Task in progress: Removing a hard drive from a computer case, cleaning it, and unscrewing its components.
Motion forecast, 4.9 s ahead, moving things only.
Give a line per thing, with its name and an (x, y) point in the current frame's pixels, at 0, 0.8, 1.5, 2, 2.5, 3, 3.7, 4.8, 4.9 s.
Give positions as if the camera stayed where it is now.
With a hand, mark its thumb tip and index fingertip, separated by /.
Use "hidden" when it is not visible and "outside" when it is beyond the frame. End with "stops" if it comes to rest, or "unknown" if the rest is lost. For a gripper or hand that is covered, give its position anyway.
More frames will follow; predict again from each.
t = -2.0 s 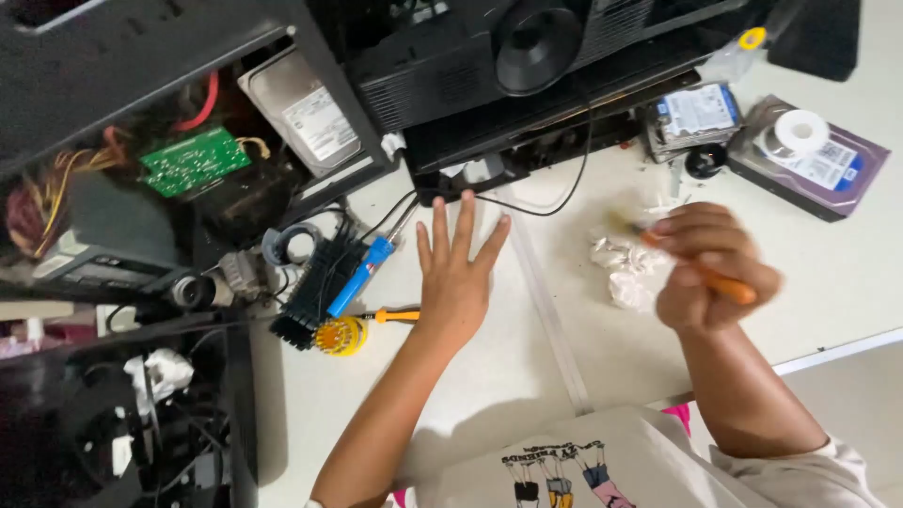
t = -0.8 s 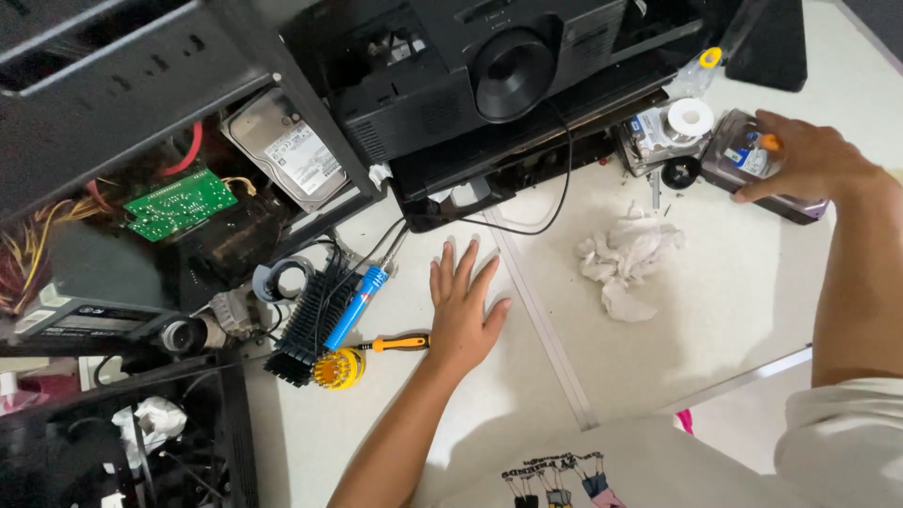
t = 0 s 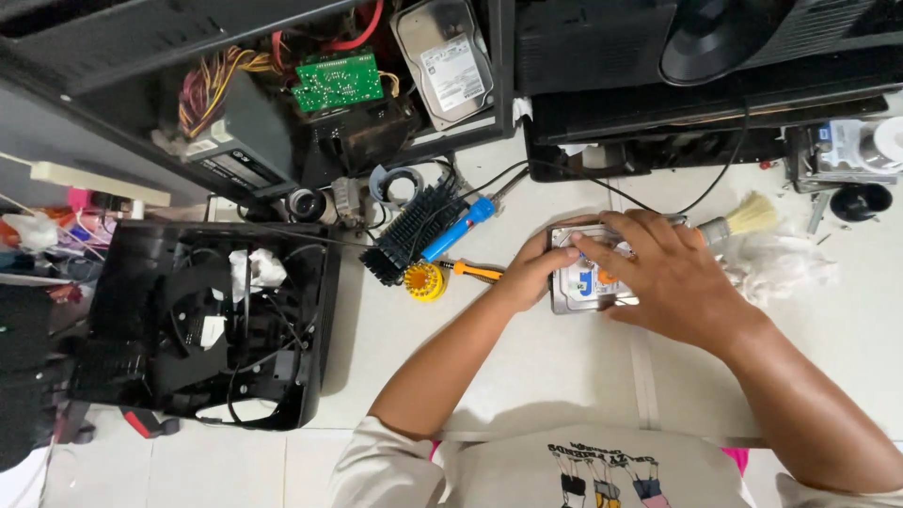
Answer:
orange-handled paintbrush: (701, 236) (755, 324) (700, 309) (700, 309) (700, 309) (700, 309) (663, 301) (638, 326) (638, 326)
hard drive with blue and white label: (615, 264) (638, 244) (639, 245) (593, 253) (569, 248) (627, 241) (582, 210) (603, 209) (603, 208)
orange and black screwdriver: (473, 270) (473, 270) (473, 270) (548, 227) (669, 159) (732, 296) (547, 294) stops
crumpled white tissue: (776, 265) (776, 265) (776, 265) (776, 265) (776, 265) (776, 265) (776, 265) (781, 164) (781, 163)
left hand: (569, 256)/(586, 231) (551, 248)/(579, 205) (563, 254)/(590, 213) (551, 222)/(561, 201) (559, 240)/(578, 205) (556, 228)/(566, 202) (510, 221)/(538, 204) (524, 208)/(537, 191) (524, 207)/(538, 190)
right hand: (613, 316)/(581, 235) (651, 359)/(661, 327) (750, 266)/(765, 235) (497, 246)/(501, 254) (664, 191)/(679, 146) (699, 303)/(716, 264) (678, 310)/(671, 286) (712, 209)/(751, 172) (706, 211)/(754, 171)

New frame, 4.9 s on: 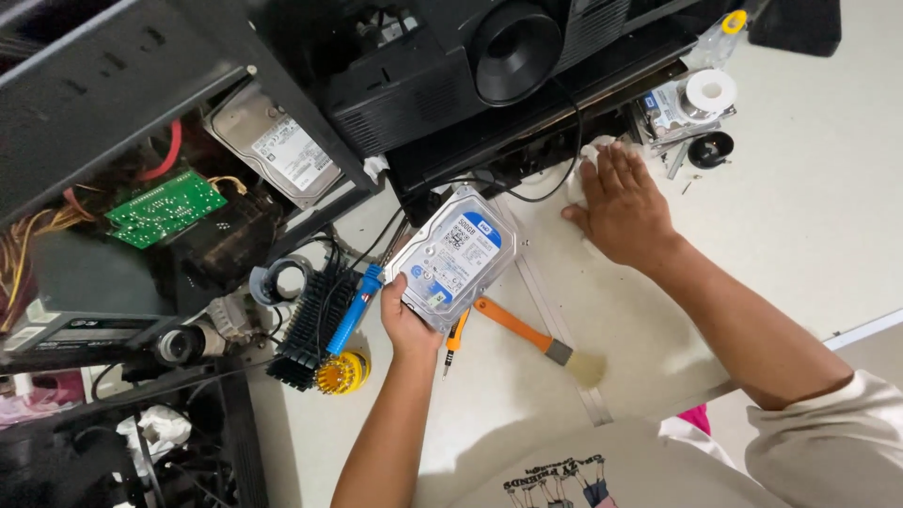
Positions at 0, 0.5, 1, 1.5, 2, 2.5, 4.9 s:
crumpled white tissue: (598, 155) (676, 207) (779, 157) (877, 101) (736, 224) (877, 185) (512, 230)
left hand: (396, 269)/(409, 243) (406, 282)/(413, 238) (406, 285)/(414, 239) (407, 288)/(410, 242) (406, 272)/(415, 241) (413, 273)/(415, 240) (406, 276)/(398, 237)
right hand: (561, 211)/(587, 163) (647, 251)/(663, 199) (743, 183)/(764, 141) (853, 103)/(881, 76) (775, 256)/(771, 222) (888, 198)/(886, 149) unknown

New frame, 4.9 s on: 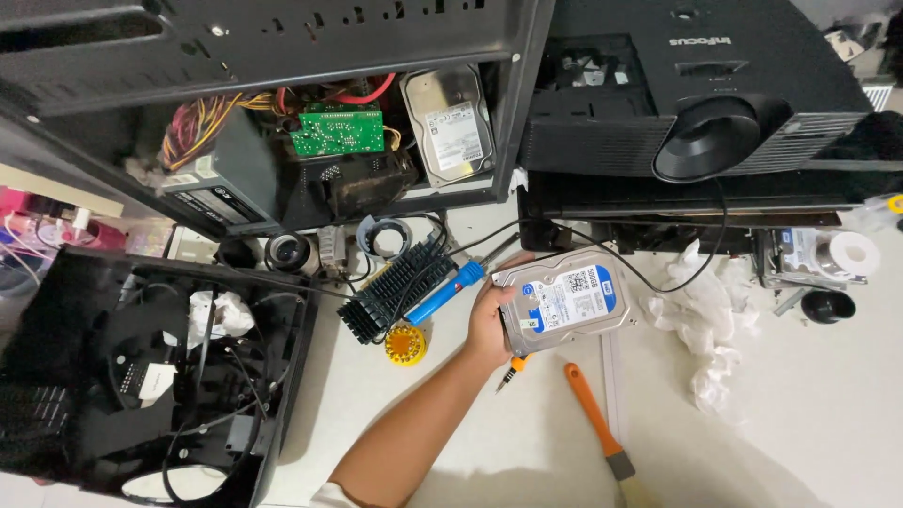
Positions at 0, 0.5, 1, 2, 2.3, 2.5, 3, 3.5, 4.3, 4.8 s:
orange-handled paintbrush: (604, 435) (593, 387) (658, 338) stops
hard drive with blue and white label: (564, 299) (568, 295) (568, 291) (588, 319) (581, 320) (583, 322) (583, 324) (586, 325) (594, 333) (594, 336)
orange and black screwdriver: (515, 367) (515, 367) (515, 367) (690, 319) (671, 323) (644, 330) (645, 351) (625, 353) (639, 363) (652, 362)
small metal screwdriver bit: hidden hidden hidden hidden hidden (585, 323) (595, 305) (593, 307) (599, 311) (601, 315)
left hand: (514, 290)/(520, 253) (516, 292)/(532, 260) (514, 288)/(528, 262) (548, 327)/(565, 282) (545, 305)/(560, 276) (545, 304)/(562, 278) (544, 311)/(560, 281) (548, 314)/(563, 284) (557, 339)/(569, 298) (557, 345)/(570, 301)

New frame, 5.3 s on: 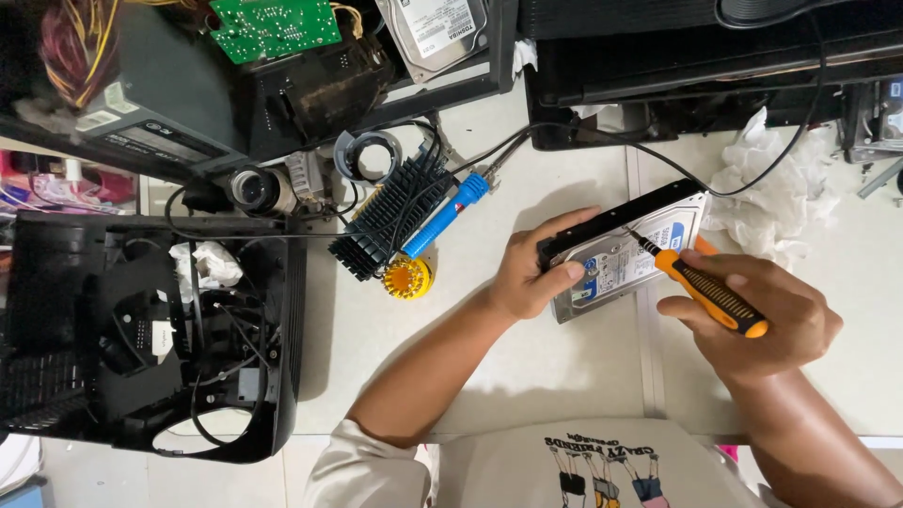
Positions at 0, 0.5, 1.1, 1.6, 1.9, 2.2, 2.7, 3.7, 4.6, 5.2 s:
hard drive with blue and white label: (624, 253) (624, 254) (623, 251) (622, 252) (620, 251) (620, 250) (599, 286) (589, 307) stops
orange and black screwdriver: (698, 282) (694, 285) (689, 272) (689, 269) (690, 267) (687, 280) (827, 209) (788, 190) (669, 260) (685, 247)
small metal screwdriver bit: (631, 231) (633, 234) (630, 229) (630, 226) (628, 224) (628, 225) (717, 186) (626, 240) hidden hidden
left hand: (577, 271)/(593, 214) (576, 267)/(594, 214) (576, 264)/(594, 211) (573, 261)/(593, 208) (572, 259)/(590, 207) (571, 260)/(591, 206) (558, 253)/(584, 219) (636, 250)/(626, 252) (598, 250)/(586, 221) (428, 290)/(358, 249)
right hand: (658, 300)/(732, 279) (680, 312)/(750, 303) (706, 334)/(721, 298) (702, 323)/(725, 293) (689, 308)/(740, 282) (667, 333)/(746, 307) (837, 223)/(882, 196) (810, 187)/(794, 171) (670, 267)/(640, 230) (646, 225)/(646, 210)

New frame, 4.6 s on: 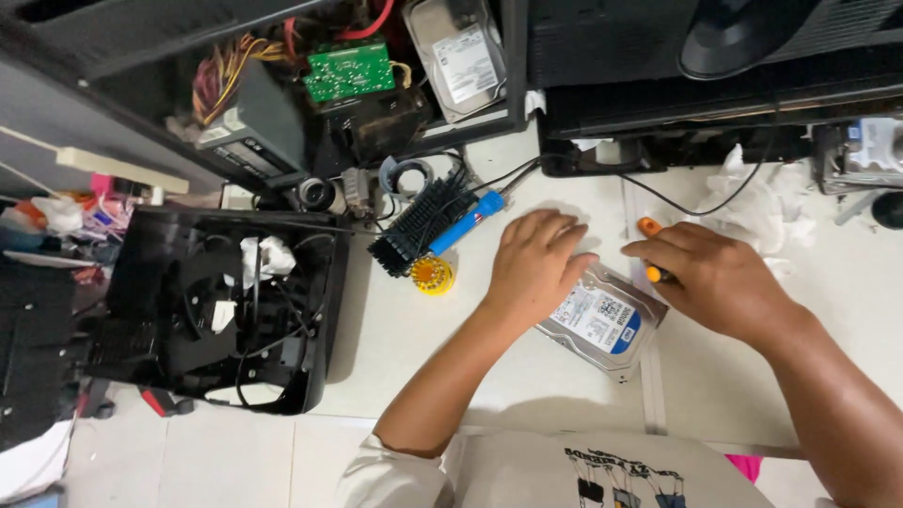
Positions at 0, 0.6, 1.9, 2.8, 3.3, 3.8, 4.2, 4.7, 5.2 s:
orange and black screwdriver: (659, 274) (669, 257) (641, 198) (608, 225) (620, 222) (619, 252) (588, 255) (647, 238) (635, 233)
yellow screwdriver bit holder: (432, 274) (415, 270) (573, 200) stops
small metal screwdriver bit: hidden hidden (609, 202) hidden hidden (543, 229) (551, 227) (564, 225) (579, 222)
left hand: (595, 257)/(585, 233) (445, 288)/(388, 245) (569, 235)/(580, 160) (597, 231)/(580, 182) (585, 232)/(585, 172) (544, 194)/(578, 165) (551, 209)/(549, 167) (526, 233)/(533, 229) (573, 223)/(578, 223)
right hand: (661, 282)/(634, 246) (636, 238)/(636, 224) (637, 206)/(616, 179) (612, 228)/(594, 211) (622, 219)/(594, 199) (621, 259)/(596, 242) (597, 264)/(592, 253) (635, 246)/(622, 233) (598, 229)/(587, 216)

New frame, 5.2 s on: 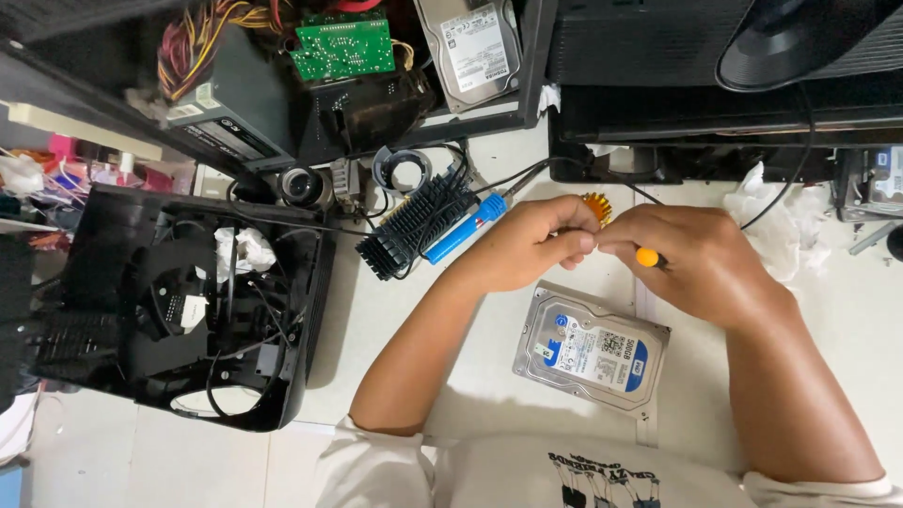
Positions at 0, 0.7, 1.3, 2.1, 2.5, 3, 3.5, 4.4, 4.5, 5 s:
orange and black screwdriver: (652, 258) (627, 240) (623, 242) (661, 230) (656, 228) (648, 230) stops
yellow screwdriver bit holder: (595, 210) (586, 220) (584, 222) (594, 231) (595, 228) (589, 224) stops
left hand: (586, 243)/(590, 244) (584, 257)/(585, 167) (587, 249)/(589, 196) (572, 243)/(604, 203) (572, 244)/(603, 201) (570, 243)/(601, 197) (570, 243)/(596, 196) (581, 248)/(596, 200) stops
right hand: (612, 251)/(602, 238) (639, 236)/(609, 225) (618, 235)/(606, 229) (653, 230)/(633, 211) (643, 223)/(631, 210) (639, 228)/(617, 209) (628, 231)/(610, 206) (621, 230)/(609, 210) (621, 231)/(610, 211) (619, 230)/(609, 203)

